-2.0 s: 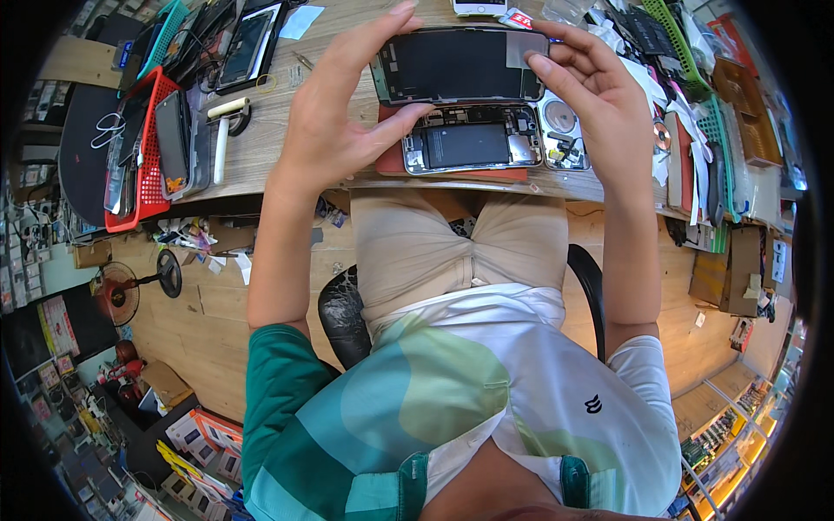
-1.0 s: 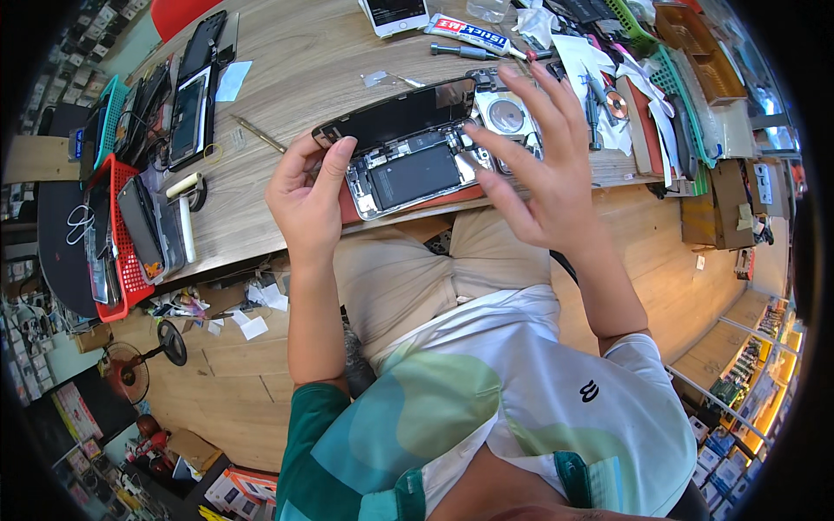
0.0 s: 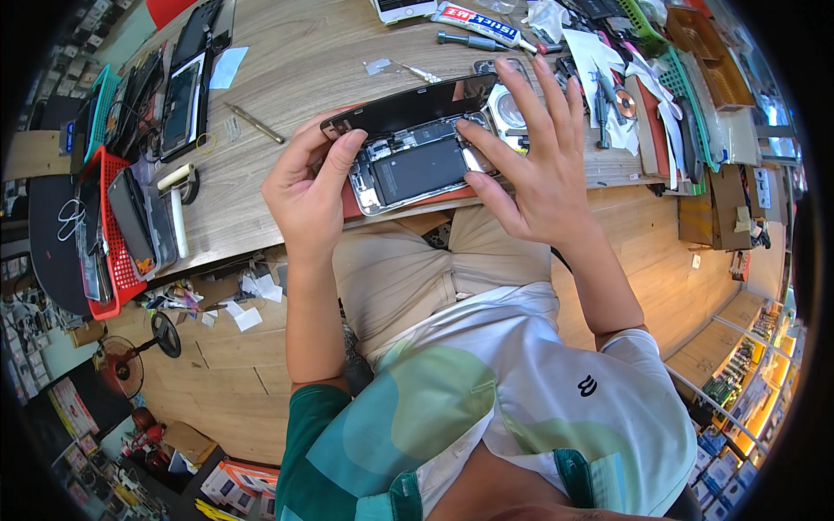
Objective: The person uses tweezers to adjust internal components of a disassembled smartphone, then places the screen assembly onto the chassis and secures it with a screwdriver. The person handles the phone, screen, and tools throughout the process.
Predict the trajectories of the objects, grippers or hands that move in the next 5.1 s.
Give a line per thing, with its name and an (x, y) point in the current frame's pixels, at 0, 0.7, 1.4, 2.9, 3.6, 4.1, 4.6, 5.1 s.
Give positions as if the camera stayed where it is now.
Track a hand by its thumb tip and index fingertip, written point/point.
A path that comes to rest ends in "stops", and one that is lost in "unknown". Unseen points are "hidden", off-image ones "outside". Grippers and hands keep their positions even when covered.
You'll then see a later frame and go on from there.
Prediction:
right hand: (471, 174)/(474, 134) (457, 184)/(474, 135) (446, 194)/(475, 134) (445, 196)/(471, 134) unknown

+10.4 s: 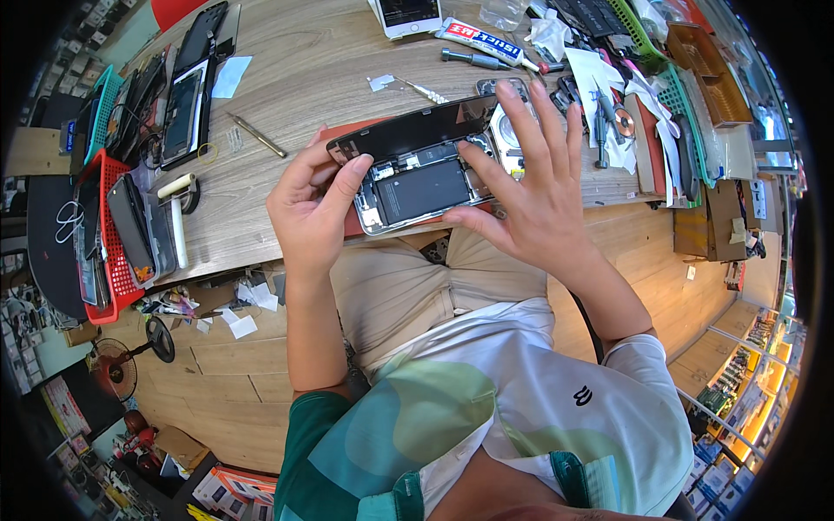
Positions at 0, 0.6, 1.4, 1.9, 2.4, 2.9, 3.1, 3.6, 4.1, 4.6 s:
right hand: (452, 217)/(476, 156) (451, 211)/(475, 154) (411, 247)/(417, 161) (404, 242)/(423, 165) (408, 245)/(423, 167) (411, 243)/(427, 167) (411, 244)/(426, 170) (403, 246)/(419, 171) (403, 248)/(417, 173) (409, 245)/(432, 169)

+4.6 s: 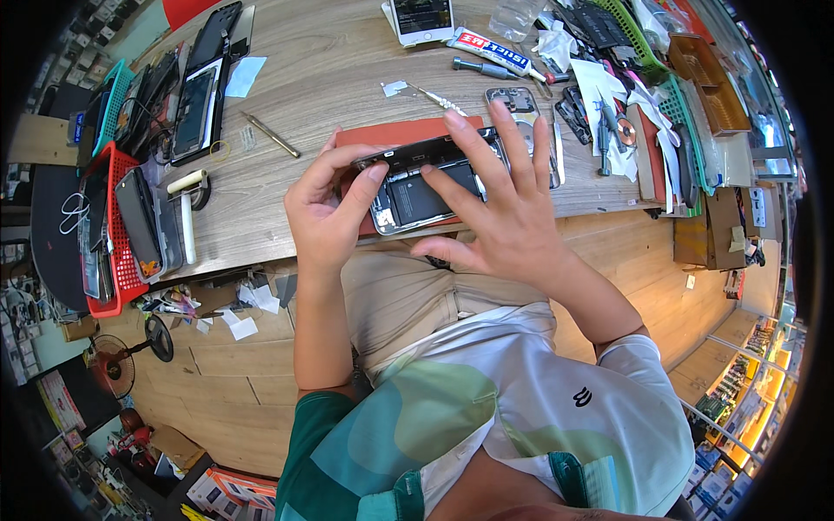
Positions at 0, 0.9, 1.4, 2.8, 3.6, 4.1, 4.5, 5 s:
black phone screen assembly: (425, 152) (429, 160) (435, 181) stops
left hand: (375, 173)/(370, 151) (382, 189)/(382, 153) (387, 223)/(391, 168) (403, 233)/(391, 158) (405, 234)/(384, 150) stops
right hand: (419, 251)/(444, 178) (422, 237)/(449, 191) (483, 218)/(490, 214) stops

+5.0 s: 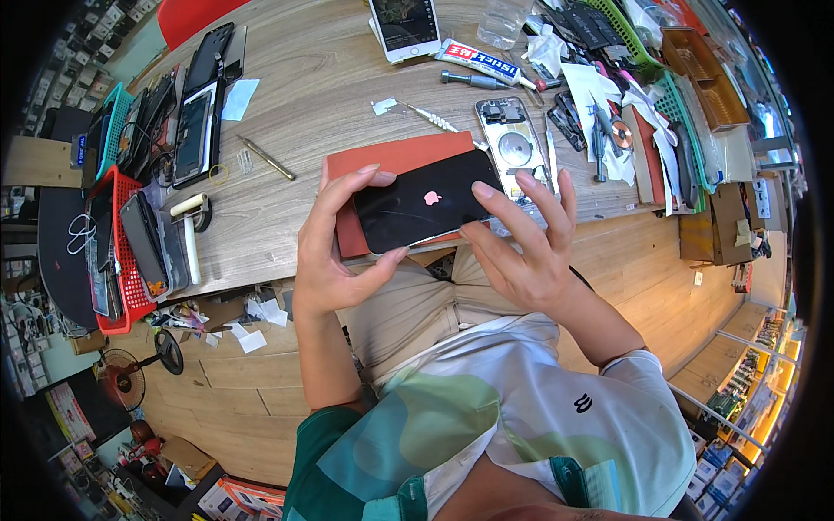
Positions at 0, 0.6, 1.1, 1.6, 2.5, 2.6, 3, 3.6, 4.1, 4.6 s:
black phone screen assembly: (429, 201) (433, 203) (388, 192) (401, 193) (421, 189) stops
phone chassis with battery: (431, 210) (435, 209) (391, 197) (404, 196) (423, 192) stops
silver phone back housing: (513, 147) (513, 147) (519, 143) (513, 140) (571, 115) (609, 106) (621, 102) (610, 99) stops
small metal cover plate: (384, 106) (384, 106) (384, 106) (384, 106) (384, 106) (384, 106) (384, 106) (402, 111) (390, 108) (390, 108)
left hand: (399, 249)/(370, 167) (414, 243)/(393, 159) (396, 222)/(322, 169) (436, 218)/(335, 174) (452, 262)/(371, 206) (420, 257)/(348, 203) (374, 117)/(367, 97) (398, 116)/(386, 102) (362, 237)/(335, 199) (453, 262)/(379, 193)
right hand: (478, 233)/(481, 231) (527, 186)/(558, 145) (504, 202)/(541, 150) (503, 180)/(535, 119) (563, 150)/(598, 96) (595, 133)/(635, 99) (600, 120)/(639, 102) (582, 159)/(604, 135) (524, 191)/(529, 151) (472, 256)/(459, 192)

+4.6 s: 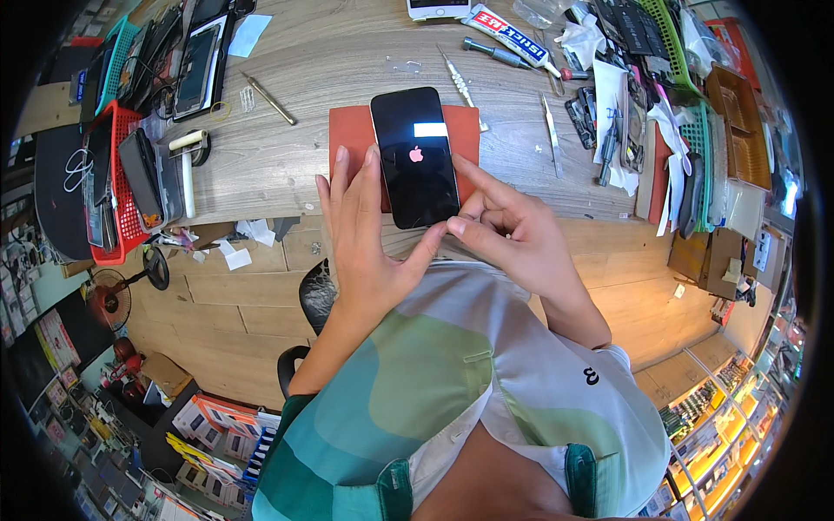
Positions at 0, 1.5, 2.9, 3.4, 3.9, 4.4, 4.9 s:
black phone screen assembly: (416, 158) (402, 155) (380, 136) (370, 131) (373, 157) stops
left hand: (437, 227)/(377, 154) (435, 223)/(361, 155) (420, 224)/(324, 156) (352, 188)/(391, 136) (373, 182)/(390, 145) (373, 175)/(389, 148) (374, 174)/(390, 147)
right hand: (455, 228)/(458, 163) (470, 231)/(445, 166) (407, 243)/(397, 175) (396, 248)/(389, 184) (479, 88)/(483, 68) (413, 75)/(421, 59) (419, 67)/(424, 54)

